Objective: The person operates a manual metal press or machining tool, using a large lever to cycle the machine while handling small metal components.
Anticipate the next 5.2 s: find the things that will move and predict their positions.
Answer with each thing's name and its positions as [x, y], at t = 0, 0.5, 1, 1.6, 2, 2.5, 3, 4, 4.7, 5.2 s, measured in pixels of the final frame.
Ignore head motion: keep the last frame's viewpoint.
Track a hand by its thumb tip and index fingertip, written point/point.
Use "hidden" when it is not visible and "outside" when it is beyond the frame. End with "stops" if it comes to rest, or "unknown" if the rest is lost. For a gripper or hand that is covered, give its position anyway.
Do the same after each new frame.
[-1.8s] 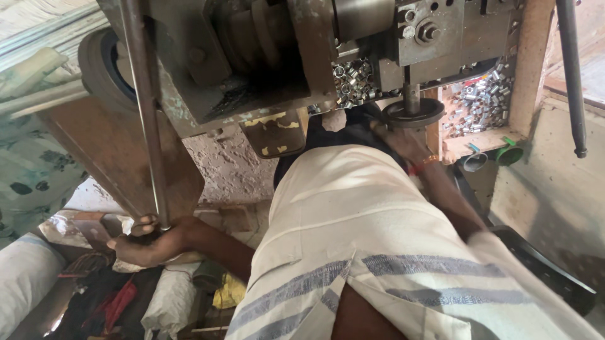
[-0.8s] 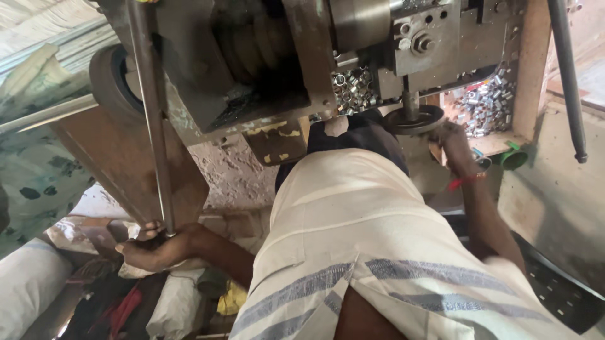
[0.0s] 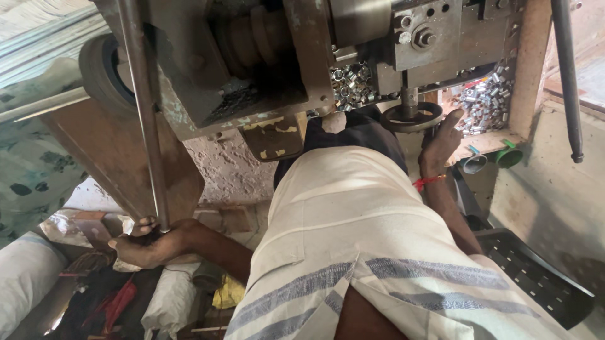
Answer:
left hand: [129, 254]/[124, 232] [124, 245]/[131, 231] [148, 232]/[144, 231] [120, 250]/[125, 232] [120, 252]/[126, 232] [124, 249]/[131, 230] [128, 242]/[127, 232] [125, 250]/[132, 231] [124, 248]/[133, 229] [146, 237]/[149, 232]
right hand: [463, 114]/[433, 132] [383, 124]/[386, 123] [400, 124]/[397, 120] [407, 120]/[404, 113] [447, 112]/[431, 111] [428, 117]/[414, 128] [396, 137]/[391, 132] [436, 113]/[415, 124] [387, 123]/[392, 115] [399, 118]/[396, 115]

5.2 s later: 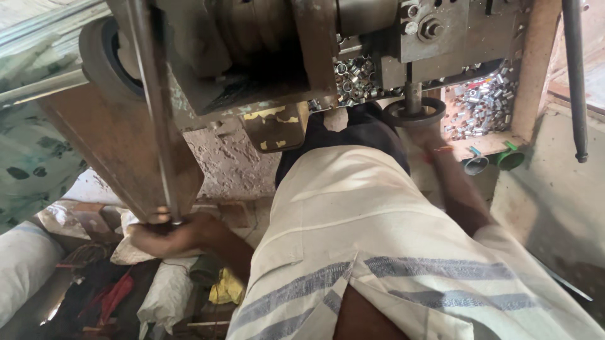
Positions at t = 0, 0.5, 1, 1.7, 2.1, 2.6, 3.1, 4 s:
long steel lever: [159, 114] [149, 114] [147, 115] [147, 116] [160, 119] [148, 115] stops
left hand: [146, 231]/[149, 226] [115, 240]/[132, 227] [113, 244]/[127, 226] [119, 242]/[133, 227] [161, 212]/[137, 237] [120, 237]/[135, 226] [121, 248]/[130, 225] [121, 239]/[129, 225]
right hand: [402, 117]/[400, 115] [424, 125]/[417, 120] [448, 112]/[424, 113] [392, 116]/[396, 117] [396, 122]/[393, 114] [423, 119]/[411, 118] [450, 110]/[423, 116] [416, 116]/[409, 121]

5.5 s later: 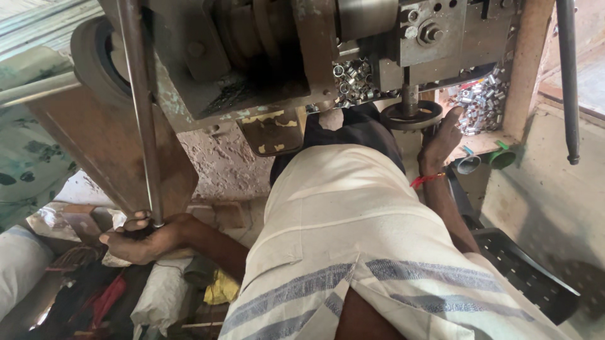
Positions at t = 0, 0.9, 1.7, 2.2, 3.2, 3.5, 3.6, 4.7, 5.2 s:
left hand: [109, 244]/[123, 227] [129, 233]/[133, 230] [115, 243]/[114, 231] [113, 243]/[117, 228] [143, 221]/[125, 238] [113, 247]/[125, 227] [114, 247]/[123, 226] [117, 242]/[126, 229] [126, 245]/[122, 232]
right hand: [461, 110]/[431, 125] [384, 126]/[381, 120] [390, 128]/[387, 126] [458, 108]/[430, 127] [406, 120]/[403, 115] [412, 126]/[405, 125] [414, 118]/[407, 119] [394, 123]/[392, 125] [385, 127]/[378, 126]

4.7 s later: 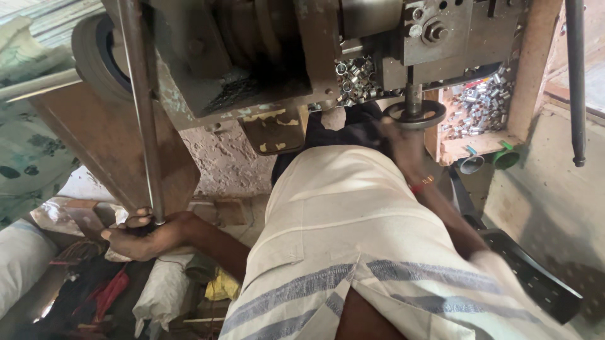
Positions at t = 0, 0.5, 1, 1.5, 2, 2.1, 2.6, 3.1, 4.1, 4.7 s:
left hand: [116, 236]/[125, 222] [125, 238]/[121, 225] [120, 230]/[113, 222] [123, 228]/[107, 229] [120, 233]/[105, 225] [123, 230]/[107, 225] [117, 238]/[117, 226] [118, 229]/[110, 227] [122, 229]/[97, 232] [127, 219]/[105, 229]
right hand: [398, 122]/[395, 123] [388, 125]/[381, 124] [417, 126]/[406, 126] [444, 109]/[420, 104] [458, 105]/[428, 122] [438, 111]/[418, 116] [414, 128]/[407, 127] [385, 132]/[380, 127] [457, 107]/[423, 121] [420, 120]/[415, 120]

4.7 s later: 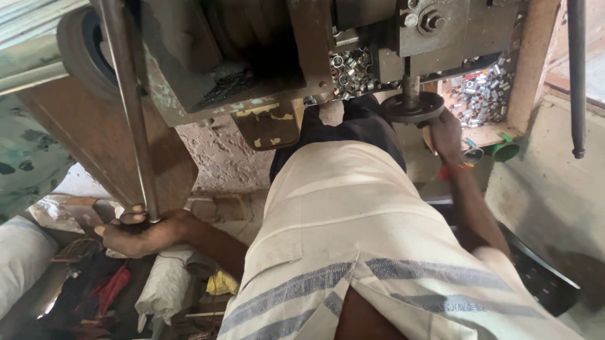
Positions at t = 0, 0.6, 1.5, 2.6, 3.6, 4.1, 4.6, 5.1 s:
long steel lever: [134, 112] [139, 112] [138, 113] [145, 115] [138, 113] [139, 115] [137, 117] [148, 114]
left hand: [129, 219]/[107, 229] [124, 223]/[115, 224] [123, 237]/[106, 226] [136, 227]/[126, 226] [121, 234]/[121, 222] [121, 239]/[129, 224] [134, 216]/[113, 235] [142, 215]/[124, 227]
right hand: [422, 116]/[417, 116] [381, 121]/[385, 120] [461, 104]/[430, 111] [395, 116]/[392, 114] [451, 106]/[420, 114] [469, 103]/[439, 125] [414, 111]/[409, 114] [402, 114]/[396, 105]

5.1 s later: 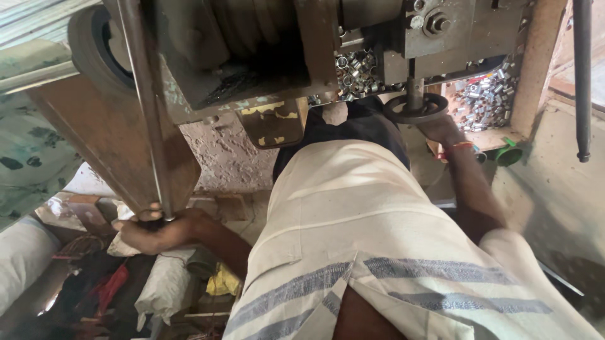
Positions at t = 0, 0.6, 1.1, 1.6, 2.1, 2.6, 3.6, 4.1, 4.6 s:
long steel lever: [149, 111] [138, 109] [139, 109] [148, 110] [139, 112] [141, 114] [139, 112] [137, 115] [146, 116]
left hand: [141, 213]/[123, 224] [118, 231]/[116, 221] [119, 221]/[105, 224] [132, 219]/[117, 226] [127, 225]/[111, 225] [122, 223]/[103, 227] [111, 228]/[122, 220] [113, 233]/[117, 219] [130, 235]/[126, 224]
right hand: [403, 115]/[396, 107] [398, 124]/[396, 122] [469, 109]/[437, 120] [431, 115]/[417, 121] [400, 133]/[395, 130] [395, 132]/[390, 128] [468, 111]/[437, 129] [398, 112]/[395, 106] [405, 119]/[398, 115]

